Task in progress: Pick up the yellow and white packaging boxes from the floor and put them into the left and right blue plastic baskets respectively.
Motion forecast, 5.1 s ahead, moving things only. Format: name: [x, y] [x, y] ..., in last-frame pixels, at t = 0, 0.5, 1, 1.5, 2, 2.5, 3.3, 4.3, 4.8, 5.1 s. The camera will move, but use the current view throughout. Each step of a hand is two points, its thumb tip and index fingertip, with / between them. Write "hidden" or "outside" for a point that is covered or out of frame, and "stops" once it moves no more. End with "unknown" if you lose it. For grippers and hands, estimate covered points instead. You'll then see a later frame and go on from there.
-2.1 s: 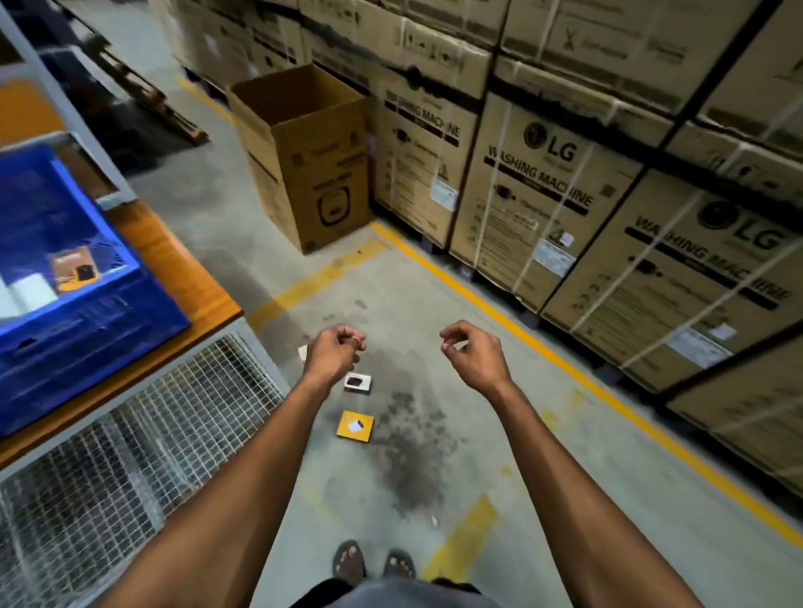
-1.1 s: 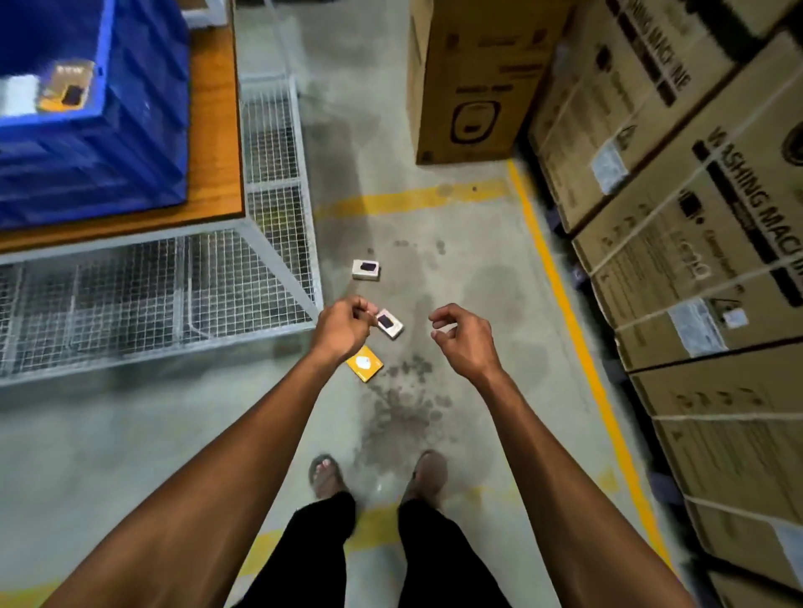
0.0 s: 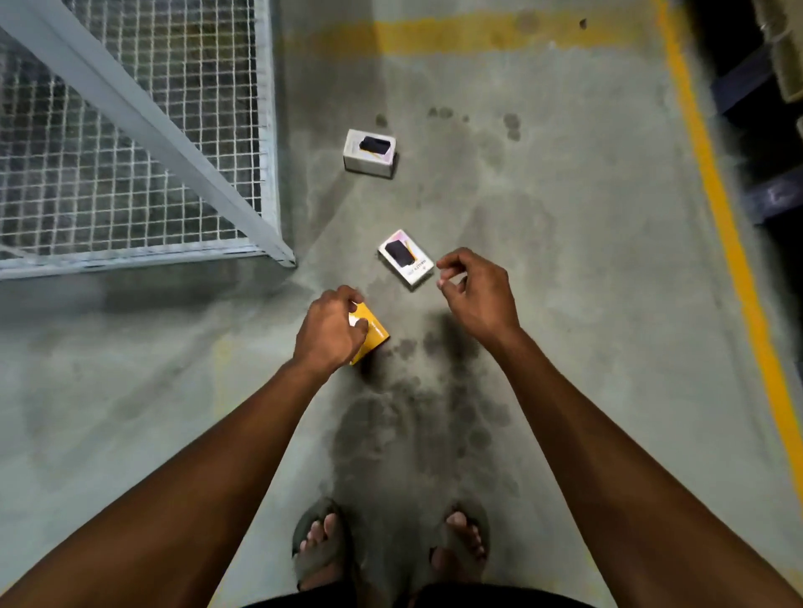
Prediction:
yellow packaging box: [368, 332] [366, 332] [364, 319] [368, 284] [299, 254] hidden hidden hidden hidden hidden
white Halley power bank box: [405, 257] [400, 258] [395, 255] [409, 243] [496, 224] hidden hidden hidden hidden hidden
left hand: [362, 326]/[360, 305] [385, 357]/[371, 293] [372, 360]/[377, 298] [395, 293]/[350, 262] [305, 207]/[300, 209] unknown
right hand: [442, 283]/[441, 269] [400, 284]/[417, 251] [396, 282]/[409, 241] [410, 226]/[414, 239] [535, 211]/[496, 225] unknown

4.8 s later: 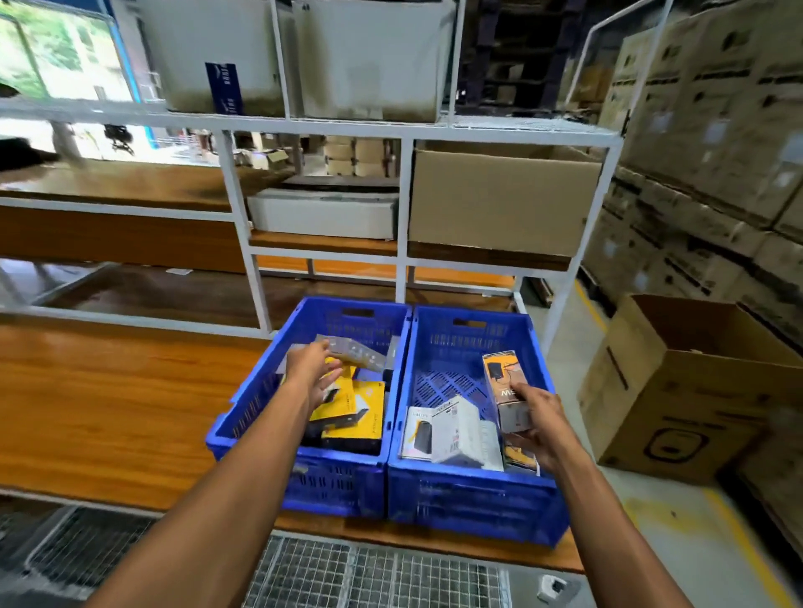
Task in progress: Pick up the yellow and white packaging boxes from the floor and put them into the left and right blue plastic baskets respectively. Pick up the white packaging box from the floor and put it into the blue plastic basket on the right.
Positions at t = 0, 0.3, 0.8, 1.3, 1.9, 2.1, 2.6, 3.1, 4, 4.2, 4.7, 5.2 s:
white Halley power bank box: [507, 391] [517, 404] [527, 431] [533, 428] stops
white Halley power bank box: [552, 588] [552, 588] [552, 588] [552, 588] [552, 588] [552, 588] [552, 588] [552, 588] [556, 593] [547, 592] [584, 594] [682, 548]
left hand: [324, 349]/[328, 348] [363, 366]/[371, 370] [437, 396]/[446, 394] [513, 452]/[528, 454] outside outside outside outside outside/[578, 600] outside/[570, 587] outside/[590, 580] [724, 565]/[693, 519]
right hand: [509, 386]/[516, 395] [517, 395]/[540, 408] [546, 426]/[548, 426] [608, 467]/[603, 459] outside outside outside outside/[771, 592] outside outside/[601, 604] outside/[618, 585] [713, 555]/[705, 533]

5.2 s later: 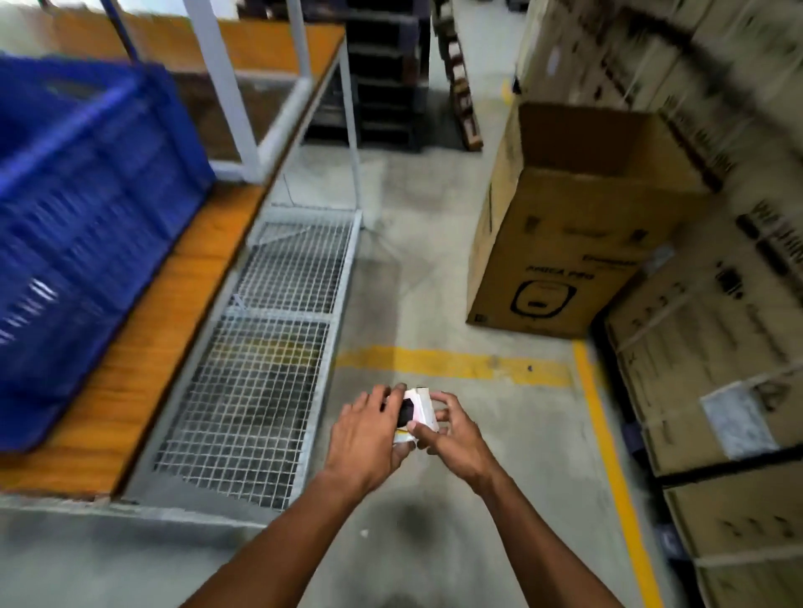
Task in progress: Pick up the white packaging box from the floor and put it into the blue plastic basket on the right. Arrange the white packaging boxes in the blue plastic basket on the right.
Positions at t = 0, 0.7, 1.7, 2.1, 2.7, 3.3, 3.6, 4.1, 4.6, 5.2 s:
white Halley power bank box: [412, 414] [351, 228] outside outside outside outside outside outside outside outside
left hand: [417, 439]/[402, 383] [337, 311]/[138, 135] unknown
right hand: [409, 427]/[423, 398] [440, 281]/[442, 214] unknown

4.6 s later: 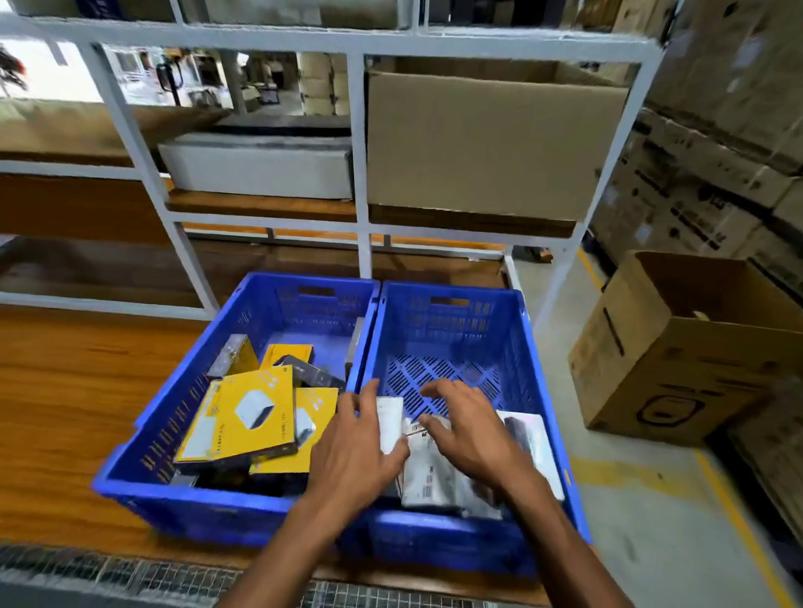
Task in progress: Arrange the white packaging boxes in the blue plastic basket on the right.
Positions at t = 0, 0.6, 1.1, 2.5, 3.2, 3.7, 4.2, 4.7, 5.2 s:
white Halley power bank box: [532, 451] [532, 451] [532, 451] [532, 451] [532, 451] [531, 468] [538, 479] [520, 472] [466, 353]
white Halley power bank box: [389, 424] [402, 354] [419, 312] [401, 320] [400, 329] stops
left hand: [410, 434]/[376, 377] [384, 337]/[382, 329] [405, 316]/[402, 271] [409, 326]/[412, 314] [427, 347]/[422, 351] [535, 435]/[525, 419] [535, 482]/[541, 431] [518, 473]/[527, 427] [467, 348]/[449, 331]
right hand: [423, 416]/[422, 393] [430, 327]/[427, 319] [436, 300]/[434, 273] [429, 340]/[426, 317] [442, 331]/[434, 324] [463, 331]/[453, 330] [458, 342]/[448, 346] [461, 345]/[451, 349] [485, 317]/[458, 339]

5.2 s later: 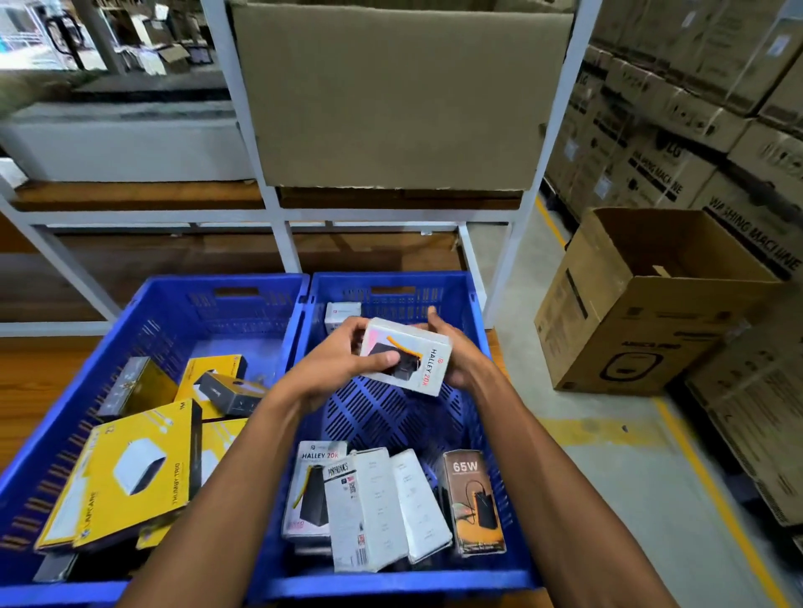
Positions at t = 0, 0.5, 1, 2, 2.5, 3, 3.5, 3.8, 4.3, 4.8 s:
white Halley power bank box: [405, 356] [389, 333] [390, 326] [380, 323] stops
white Halley power bank box: [365, 510] [365, 510] [365, 510] [365, 510] [365, 510] [372, 499] [393, 405] [375, 383] [393, 383] [381, 399]
left hand: [398, 358]/[382, 333] [387, 349]/[362, 346] [374, 344]/[365, 326] [364, 336]/[368, 311] [376, 349]/[382, 343] [358, 394]/[371, 397] [363, 415]/[352, 380] [371, 402]/[336, 368] [379, 403]/[357, 365] [384, 417]/[369, 375]
right hand: [427, 309]/[398, 337] [403, 335]/[407, 318] [397, 295]/[400, 310] [388, 330]/[394, 321] [389, 350]/[388, 354] [332, 483]/[349, 449] [382, 391]/[386, 365] [385, 369]/[397, 353] [418, 351]/[373, 368] [406, 357]/[381, 369]

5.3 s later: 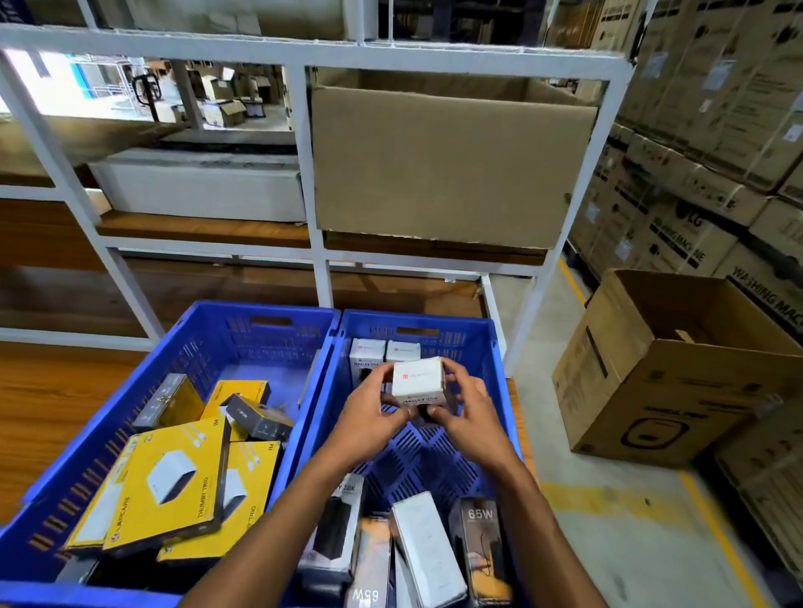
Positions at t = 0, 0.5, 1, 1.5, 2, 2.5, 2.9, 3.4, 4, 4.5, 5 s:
white Halley power bank box: [419, 382] [442, 361] [438, 360] stops
white Halley power bank box: [428, 549] [428, 549] [428, 549] [428, 549] [428, 549] [426, 547] [409, 491] [422, 430] [397, 412] [389, 376] [367, 375]
left hand: [413, 409]/[403, 364] [427, 381]/[427, 341] [428, 388]/[431, 353] [419, 403]/[425, 361] [390, 430]/[404, 414] [375, 460]/[394, 445] [384, 434]/[390, 426] [404, 447]/[389, 406] [401, 402]/[376, 346] [377, 396]/[370, 362] [376, 416]/[359, 377]
right hand: [429, 409]/[439, 358] [448, 380]/[456, 348] [450, 365]/[448, 365] [445, 357]/[445, 374] [417, 405]/[436, 395] [384, 524]/[399, 466] [409, 443]/[410, 441] [448, 405]/[428, 395] [401, 421]/[403, 383] [390, 403]/[400, 369] [380, 384]/[386, 374]

